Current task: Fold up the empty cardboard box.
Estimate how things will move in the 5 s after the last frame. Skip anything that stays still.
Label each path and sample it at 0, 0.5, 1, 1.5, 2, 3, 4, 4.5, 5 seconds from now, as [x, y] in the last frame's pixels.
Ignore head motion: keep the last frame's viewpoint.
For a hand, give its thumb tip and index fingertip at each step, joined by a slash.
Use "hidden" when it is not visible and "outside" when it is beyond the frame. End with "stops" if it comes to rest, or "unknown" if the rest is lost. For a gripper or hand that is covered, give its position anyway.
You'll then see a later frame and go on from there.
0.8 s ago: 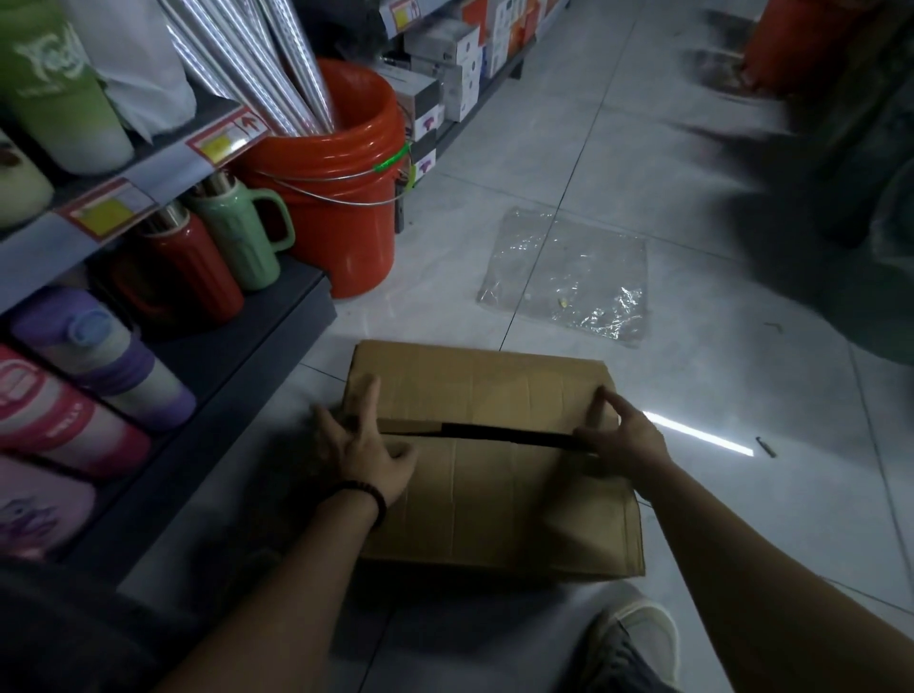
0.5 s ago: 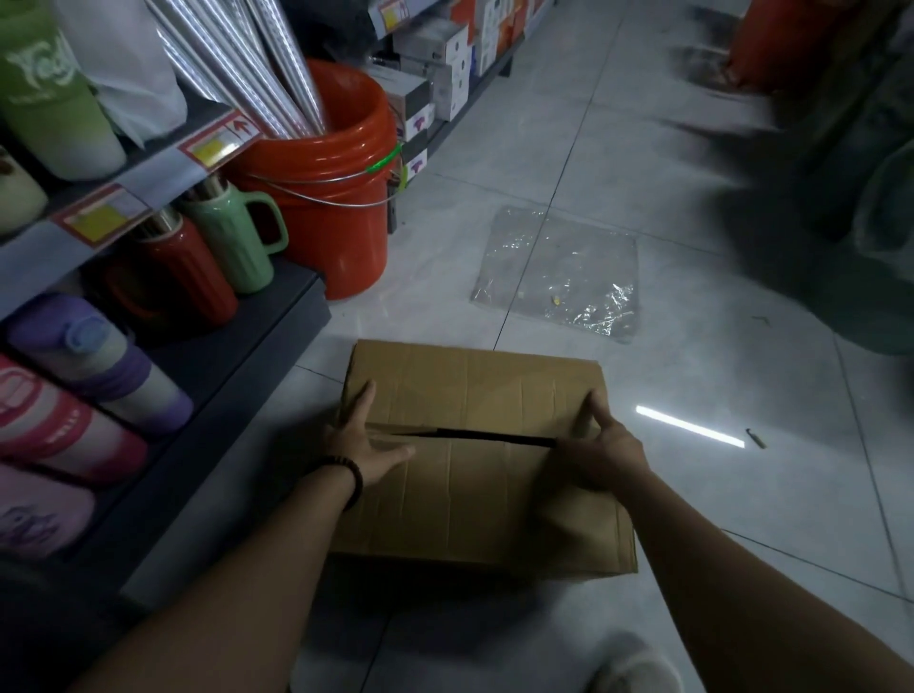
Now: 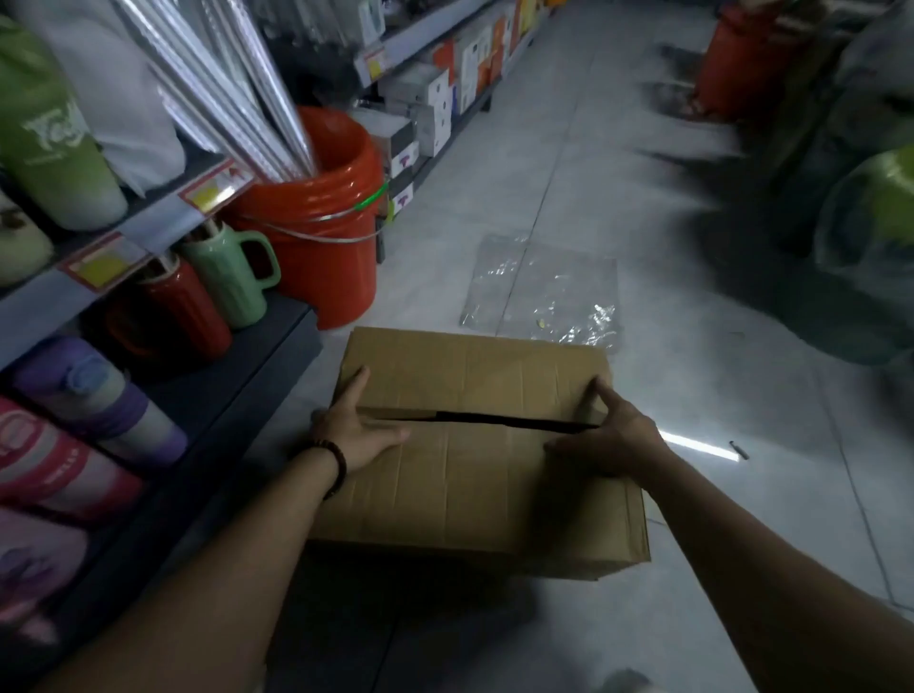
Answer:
brown cardboard box: [480, 443] [515, 328] [553, 162] hidden hidden outside outside outside outside
left hand: [419, 427]/[365, 363] [421, 267]/[384, 216] [451, 125]/[400, 86] unknown
right hand: [547, 442]/[600, 376] [606, 322]/[669, 262] [658, 179]/[728, 124] unknown

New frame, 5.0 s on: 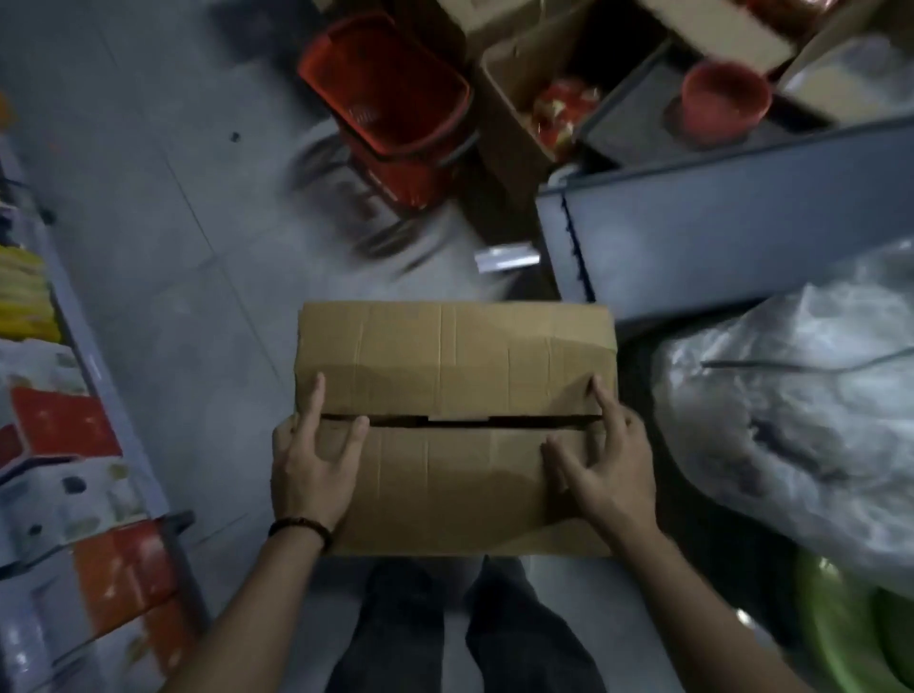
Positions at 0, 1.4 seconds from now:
left hand: [361, 414]/[313, 372] [411, 451]/[384, 402]
right hand: [550, 436]/[605, 372] [495, 452]/[525, 403]

